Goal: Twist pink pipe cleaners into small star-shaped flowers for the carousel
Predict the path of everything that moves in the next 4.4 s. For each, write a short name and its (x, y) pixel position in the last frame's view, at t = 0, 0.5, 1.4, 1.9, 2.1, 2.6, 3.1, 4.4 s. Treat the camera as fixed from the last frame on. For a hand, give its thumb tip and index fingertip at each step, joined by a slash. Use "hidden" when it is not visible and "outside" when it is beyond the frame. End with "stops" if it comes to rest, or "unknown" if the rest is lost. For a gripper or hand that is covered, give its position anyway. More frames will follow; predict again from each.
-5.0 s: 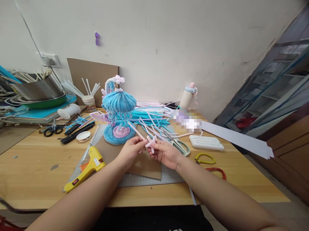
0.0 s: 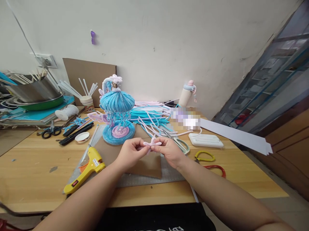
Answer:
left hand: (151, 147)/(147, 151) (151, 145)/(147, 149) (148, 144)/(146, 147) (149, 145)/(151, 145) (149, 145)/(151, 145) (150, 144)/(147, 145) (151, 147)/(148, 148) (149, 143)/(150, 148)

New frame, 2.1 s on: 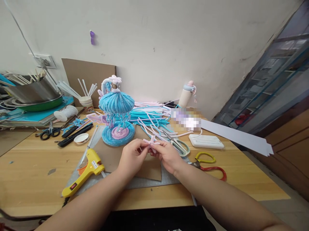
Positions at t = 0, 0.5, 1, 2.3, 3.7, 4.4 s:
pink pipe cleaner star flower: (152, 142) (151, 145) (151, 149) (150, 146) (151, 148) (151, 144)

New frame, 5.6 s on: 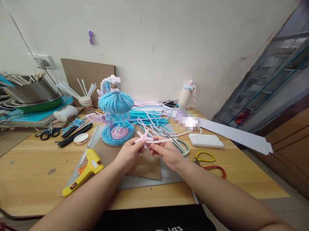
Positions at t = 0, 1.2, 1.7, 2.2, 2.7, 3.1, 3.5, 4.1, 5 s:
pink pipe cleaner star flower: (144, 139) (149, 149) (150, 153) (149, 150) (148, 147) (146, 143) (146, 145) (148, 150) (147, 145)
left hand: (146, 140)/(147, 147) (152, 151)/(153, 152) (154, 153)/(154, 158) (154, 151)/(151, 155) (148, 145)/(149, 145) (150, 145)/(148, 147) (152, 146)/(149, 147) (150, 147)/(152, 147) (150, 146)/(148, 145)
right hand: (151, 144)/(150, 142) (152, 147)/(152, 149) (151, 149)/(152, 151) (151, 149)/(150, 152) (153, 148)/(148, 148) (150, 146)/(152, 147) (149, 147)/(149, 149) (150, 150)/(151, 150) (150, 145)/(150, 146)

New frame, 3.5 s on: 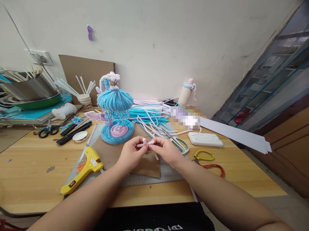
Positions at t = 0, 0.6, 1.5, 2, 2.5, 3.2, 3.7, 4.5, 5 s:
left hand: (151, 145)/(149, 145) (150, 146)/(152, 146) (149, 144)/(147, 143) (150, 143)/(146, 144) (148, 142)/(146, 143) (148, 143)/(146, 145) (150, 144)/(147, 146) (145, 141)/(144, 145) (145, 143)/(144, 146)

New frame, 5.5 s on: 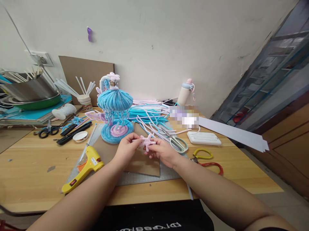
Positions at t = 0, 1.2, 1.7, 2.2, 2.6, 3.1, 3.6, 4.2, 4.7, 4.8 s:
left hand: (143, 139)/(141, 143) (146, 141)/(147, 142) (149, 143)/(147, 145) (147, 142)/(147, 144) (147, 142)/(146, 144) (148, 144)/(146, 145) (148, 146)/(146, 147) (148, 143)/(148, 146) (147, 143)/(148, 143) (147, 143)/(149, 143)
right hand: (146, 146)/(144, 144) (152, 137)/(147, 141) (149, 140)/(148, 143) (149, 141)/(148, 146) (147, 144)/(149, 148) (148, 142)/(148, 147) (149, 144)/(147, 147) (150, 143)/(150, 146) (149, 145)/(147, 147) (149, 144)/(147, 147)

